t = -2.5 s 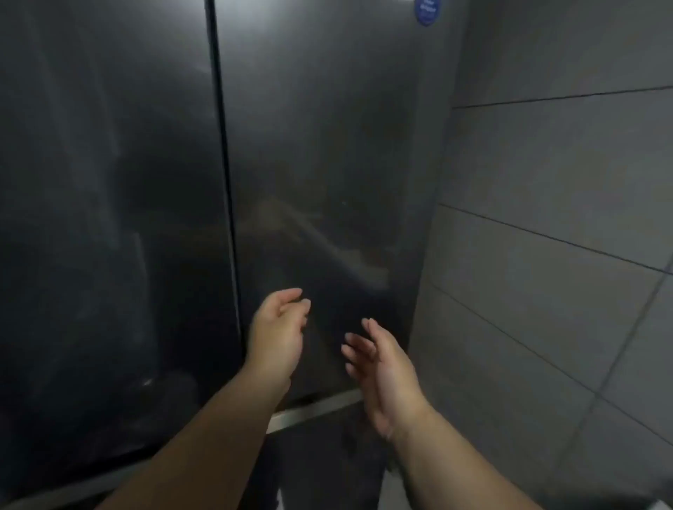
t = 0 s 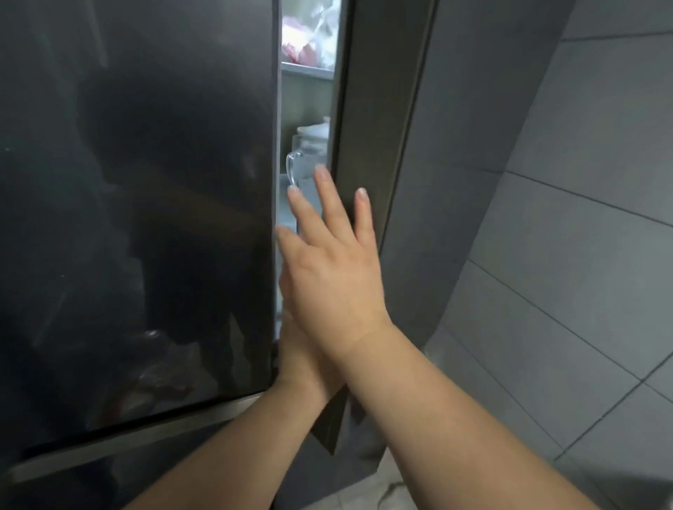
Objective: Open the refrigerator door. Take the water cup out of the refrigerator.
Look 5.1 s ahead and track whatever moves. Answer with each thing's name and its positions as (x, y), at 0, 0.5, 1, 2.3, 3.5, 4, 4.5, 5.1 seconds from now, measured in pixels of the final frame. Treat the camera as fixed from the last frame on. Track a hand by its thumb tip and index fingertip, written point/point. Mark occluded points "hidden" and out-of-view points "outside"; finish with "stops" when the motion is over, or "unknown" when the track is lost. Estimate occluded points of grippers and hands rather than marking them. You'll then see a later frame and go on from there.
dark steel right refrigerator door: hidden outside outside outside (665, 116) stops
clear glass water cup with handle: (308, 174) (308, 174) (308, 174) (308, 174) (308, 174) (305, 172) (309, 173) (360, 154)

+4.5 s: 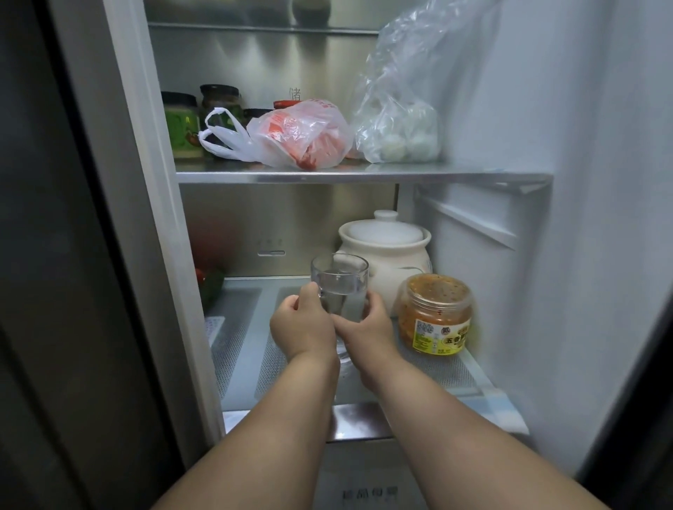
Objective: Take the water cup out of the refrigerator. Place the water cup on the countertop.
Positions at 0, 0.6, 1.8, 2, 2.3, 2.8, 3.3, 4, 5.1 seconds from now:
clear glass water cup with handle: (340, 298) (410, 288) hidden hidden hidden hidden hidden hidden hidden
left hand: (315, 284)/(321, 310) (365, 261)/(374, 271) unknown
right hand: (320, 321)/(342, 293) (364, 311)/(407, 279) unknown

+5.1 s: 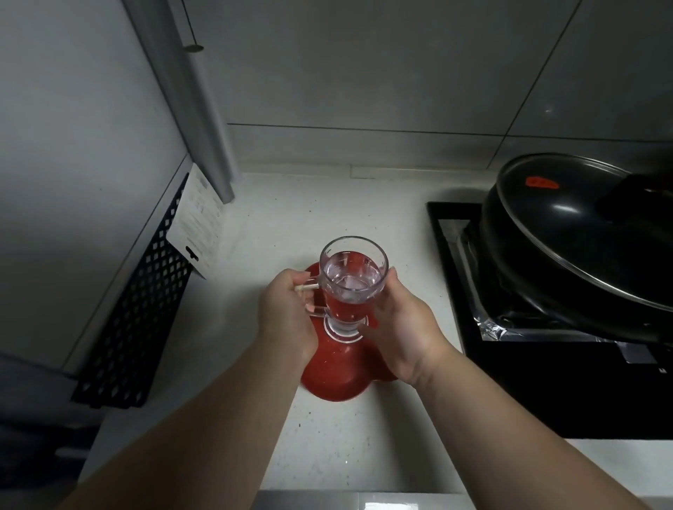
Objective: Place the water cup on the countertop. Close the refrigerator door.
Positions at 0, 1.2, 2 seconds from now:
clear glass water cup with handle: (350, 289) (351, 291) (349, 310)
left hand: (308, 273)/(310, 278) (308, 280)/(313, 278) (261, 247)/(253, 228)
right hand: (383, 267)/(350, 278) (383, 269)/(352, 279) (448, 236)/(422, 230)

